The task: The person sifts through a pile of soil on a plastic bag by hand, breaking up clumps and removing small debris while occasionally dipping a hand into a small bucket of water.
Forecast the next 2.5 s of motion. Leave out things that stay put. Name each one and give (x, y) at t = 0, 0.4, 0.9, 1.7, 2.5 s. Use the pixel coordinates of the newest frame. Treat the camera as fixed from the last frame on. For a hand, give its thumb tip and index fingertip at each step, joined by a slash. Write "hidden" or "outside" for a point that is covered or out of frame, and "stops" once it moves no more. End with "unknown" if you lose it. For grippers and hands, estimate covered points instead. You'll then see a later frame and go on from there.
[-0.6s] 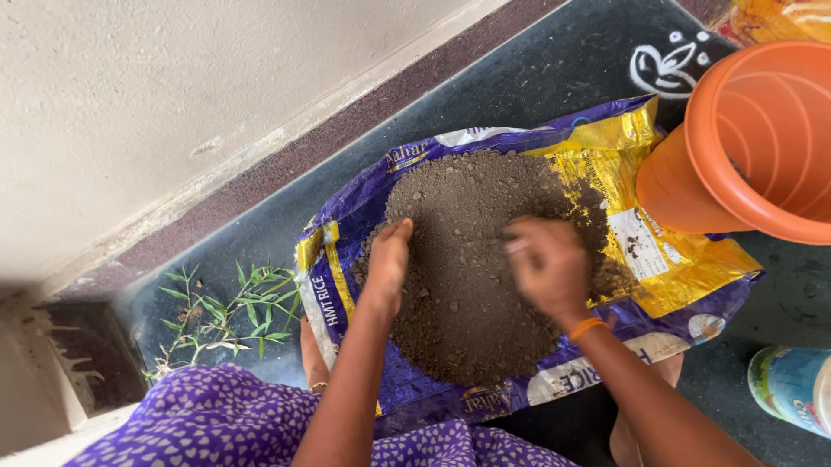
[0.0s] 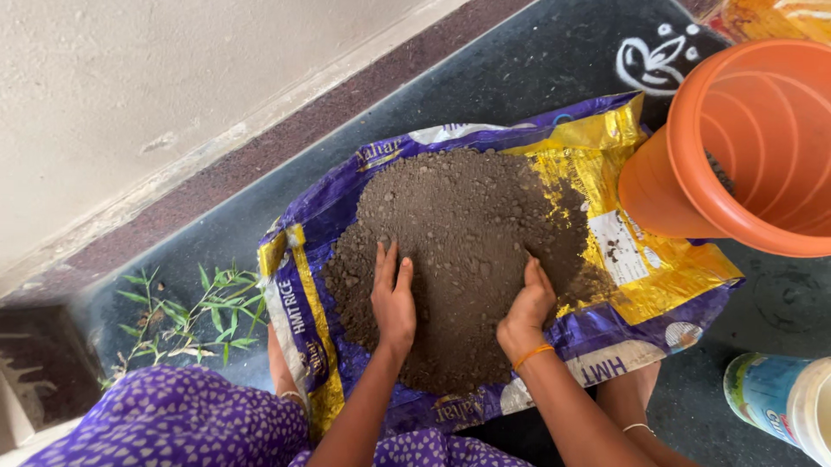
handful of brown soil: (465, 301) (467, 270) (486, 261) (525, 227) (508, 253)
left hand: (408, 259)/(394, 238) (427, 254)/(436, 242) (465, 229)/(480, 217) (520, 197)/(550, 213) (497, 213)/(530, 238)
right hand: (537, 259)/(528, 249) (504, 245)/(474, 240) (505, 222)/(494, 203) (539, 210)/(512, 186) (523, 247)/(495, 217)

